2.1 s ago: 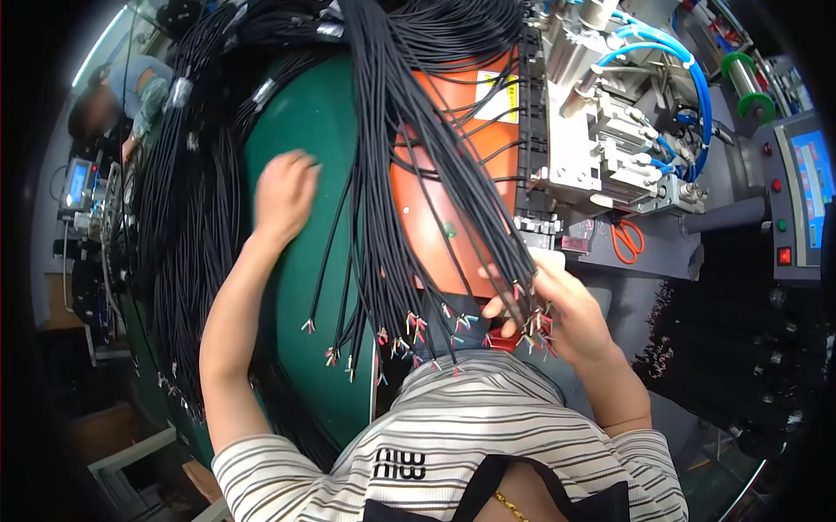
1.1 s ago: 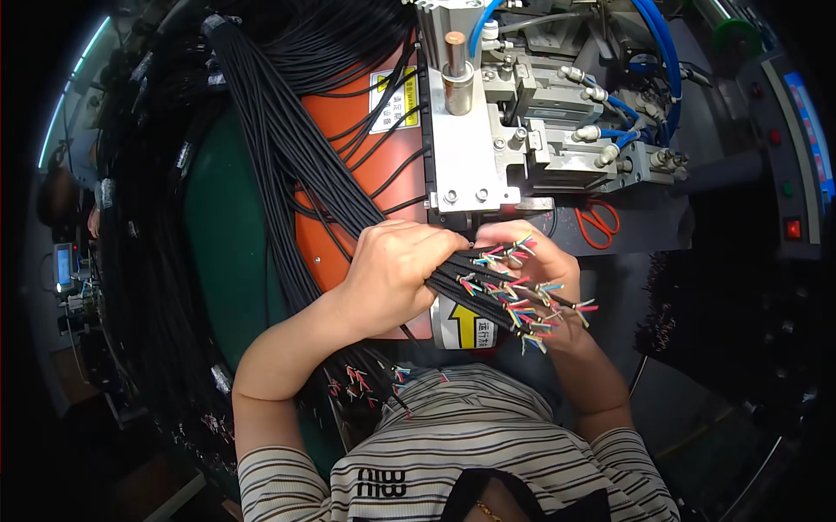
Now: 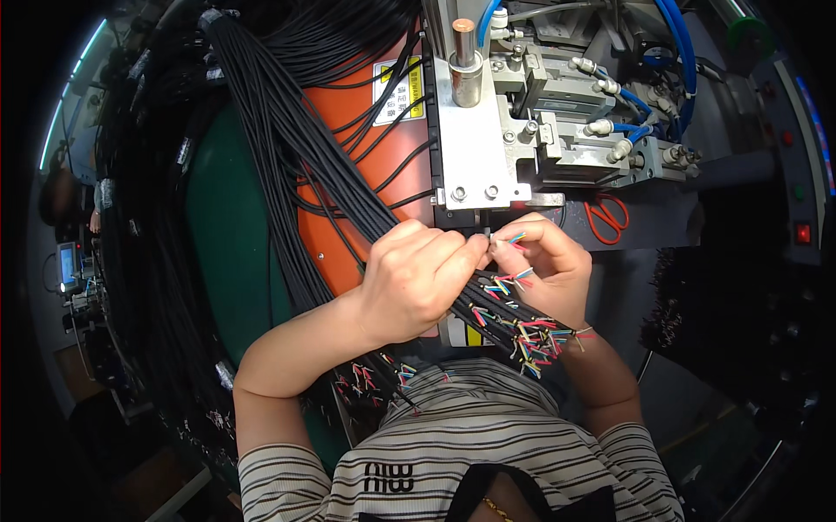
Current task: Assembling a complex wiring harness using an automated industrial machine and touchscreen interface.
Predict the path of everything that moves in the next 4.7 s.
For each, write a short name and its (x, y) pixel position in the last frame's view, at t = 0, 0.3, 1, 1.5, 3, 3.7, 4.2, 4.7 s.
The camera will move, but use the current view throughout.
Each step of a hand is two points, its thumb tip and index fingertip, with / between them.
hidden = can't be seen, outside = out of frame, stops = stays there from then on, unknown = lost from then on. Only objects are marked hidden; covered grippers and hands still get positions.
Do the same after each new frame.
single black cable: (489, 248) (485, 249) (483, 244) (482, 239) (420, 207) stops
single black cable: hidden hidden hidden hidden (485, 262) (496, 249) (489, 255) (492, 244)
left hand: (471, 276)/(478, 244) (472, 279)/(477, 251) (461, 295)/(474, 241) (458, 279)/(482, 244) (462, 284)/(473, 246) (473, 278)/(481, 246) (464, 299)/(471, 259) (458, 287)/(478, 251)
right hand: (497, 245)/(493, 232) (509, 249)/(493, 242) (510, 250)/(514, 247) (511, 245)/(511, 240) (506, 277)/(492, 248) (504, 250)/(497, 245) (501, 259)/(486, 245) (509, 249)/(513, 247)

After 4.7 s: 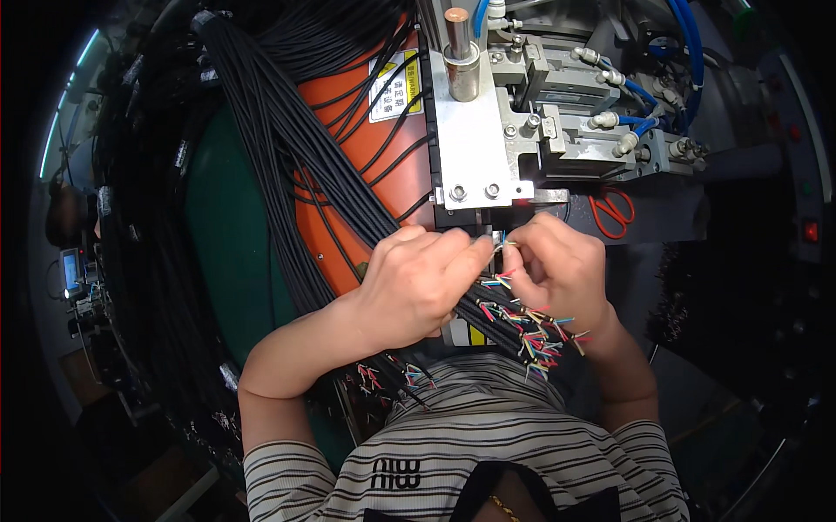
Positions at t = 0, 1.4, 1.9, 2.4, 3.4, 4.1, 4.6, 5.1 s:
bundle of black cables with coloured wire ends: (363, 213) (346, 209) (346, 212) (366, 200) (361, 216) (368, 219) (364, 216) (329, 208)
single black cable: (494, 243) (464, 240) (416, 203) (416, 203) (416, 203) (416, 203) (416, 203) hidden
single black cable: hidden hidden (485, 252) (500, 250) (491, 240) (493, 234) (490, 232) (446, 217)
left hand: (461, 286)/(480, 249) (423, 268)/(443, 237) (466, 277)/(466, 247) (475, 283)/(485, 252) (468, 286)/(484, 235) (469, 277)/(500, 236) (466, 284)/(496, 237) (419, 251)/(434, 221)
right hand: (512, 246)/(516, 243) (511, 239)/(510, 229) (503, 257)/(495, 236) (494, 265)/(488, 242) (512, 246)/(517, 244) (514, 241)/(513, 233) (512, 233)/(515, 228) (514, 260)/(508, 237)

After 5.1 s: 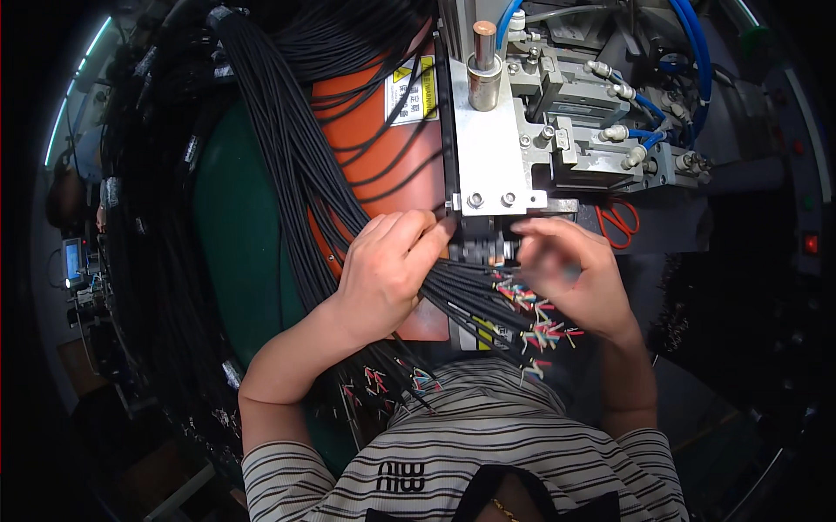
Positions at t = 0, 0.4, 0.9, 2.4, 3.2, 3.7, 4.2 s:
bundle of black cables with coloured wire ends: (342, 209) (349, 222) (364, 224) (368, 222) (374, 222) (344, 215) (351, 219)
single black cable: (461, 221) (424, 208) (424, 208) (424, 208) (424, 208) (424, 208) hidden
single black cable: hidden (508, 255) (513, 266) (507, 243) (504, 239) (478, 245) (430, 210)
left hand: (431, 255)/(447, 225) (466, 292)/(481, 251) (479, 288)/(492, 258) (473, 300)/(497, 244) (481, 279)/(501, 248) (437, 272)/(458, 243) (462, 301)/(479, 261)
right hand: (524, 266)/(518, 243) (533, 256)/(527, 239) (537, 250)/(515, 250) (525, 249)/(531, 252) (523, 244)/(524, 238) (519, 246)/(521, 241) (512, 272)/(503, 249)

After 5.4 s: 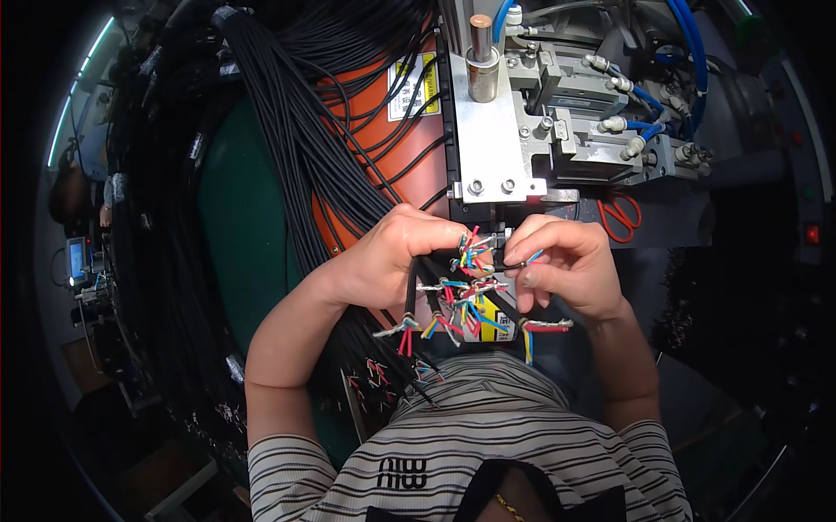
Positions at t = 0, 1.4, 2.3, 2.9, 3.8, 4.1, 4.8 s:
bundle of black cables with coloured wire ends: (362, 204) (368, 205) (372, 216) (376, 220) (374, 218) (378, 216) (341, 206)
single black cable: (508, 266) (505, 257) (508, 238) (506, 232) (502, 234) (509, 231) hidden
left hand: (482, 281)/(485, 266) (470, 309)/(486, 269) (466, 297)/(500, 235) (476, 275)/(505, 236) (473, 277)/(499, 238) (480, 270)/(500, 235) (426, 259)/(444, 225)
right hand: (514, 282)/(511, 260) (518, 257)/(498, 250) (526, 242)/(528, 239) (525, 240)/(525, 235) (525, 241)/(524, 234) (528, 239)/(527, 229) (529, 231)/(529, 223)

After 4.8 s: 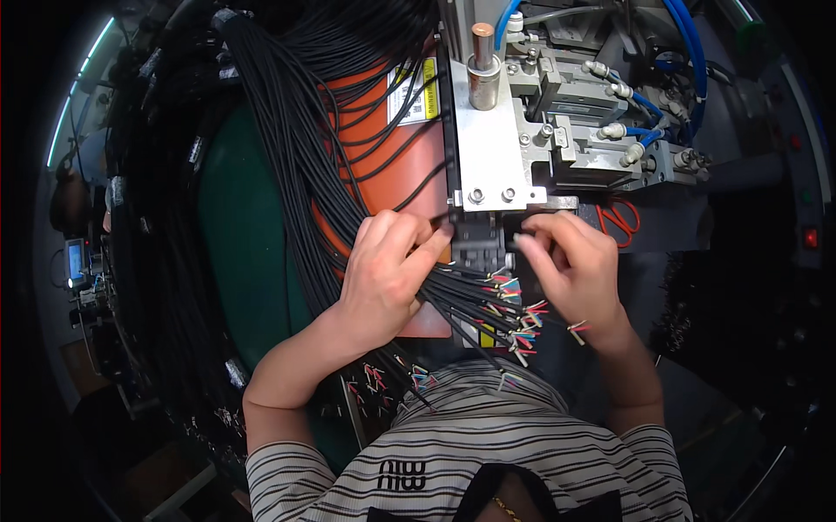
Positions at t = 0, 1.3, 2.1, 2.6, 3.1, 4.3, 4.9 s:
bundle of black cables with coloured wire ends: (340, 211) (368, 216) (360, 210) (373, 219) (376, 220) (347, 214) (366, 216)
single black cable: hidden (503, 254) (493, 254) (504, 238) (505, 239) hidden (424, 200)
left hand: (425, 264)/(442, 230) (494, 289)/(490, 253) (460, 294)/(473, 262) (476, 285)/(501, 240) (476, 282)/(508, 242) (443, 267)/(459, 232) (476, 275)/(491, 240)
right hand: (528, 236)/(527, 228) (504, 259)/(505, 225) (509, 264)/(495, 255) (521, 247)/(528, 240) (524, 245)/(525, 237) (519, 271)/(515, 248) (522, 243)/(513, 233)

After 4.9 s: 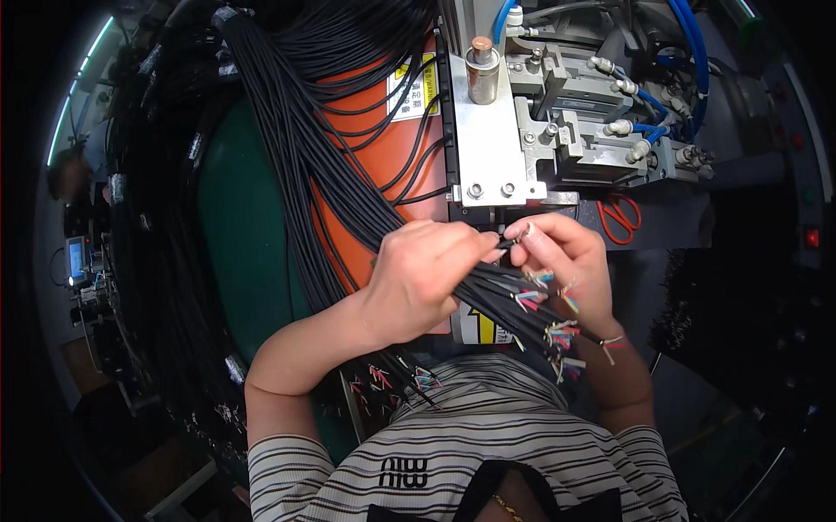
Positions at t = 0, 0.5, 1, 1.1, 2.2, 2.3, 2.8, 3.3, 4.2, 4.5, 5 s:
bundle of black cables with coloured wire ends: (364, 213) (363, 214) (367, 212) (366, 212) (365, 216) (365, 215) (373, 219) (369, 217) (340, 218) (346, 221) (358, 219)
single black cable: (504, 244) (501, 246) (500, 241) (501, 242) (500, 240) (501, 239) (504, 234) (503, 231) (409, 204) stops
single black cable: hidden hidden hidden hidden hidden hidden hidden hidden (469, 275) (478, 263) (499, 254)
left hand: (475, 272)/(489, 237) (490, 271)/(491, 241) (493, 265)/(489, 244) (494, 271)/(489, 244) (462, 286)/(490, 238) (463, 285)/(491, 237) (479, 288)/(510, 236) (479, 272)/(501, 233) (449, 293)/(460, 257) (468, 279)/(459, 261) (487, 293)/(488, 247)
right hand: (520, 240)/(512, 230) (526, 246)/(505, 229) (525, 244)/(502, 229) (523, 245)/(502, 231) (523, 243)/(526, 242) (522, 244)/(523, 241) (526, 239)/(526, 234) (523, 236)/(525, 235) (496, 285)/(481, 260) (512, 260)/(488, 247) (514, 244)/(511, 237)

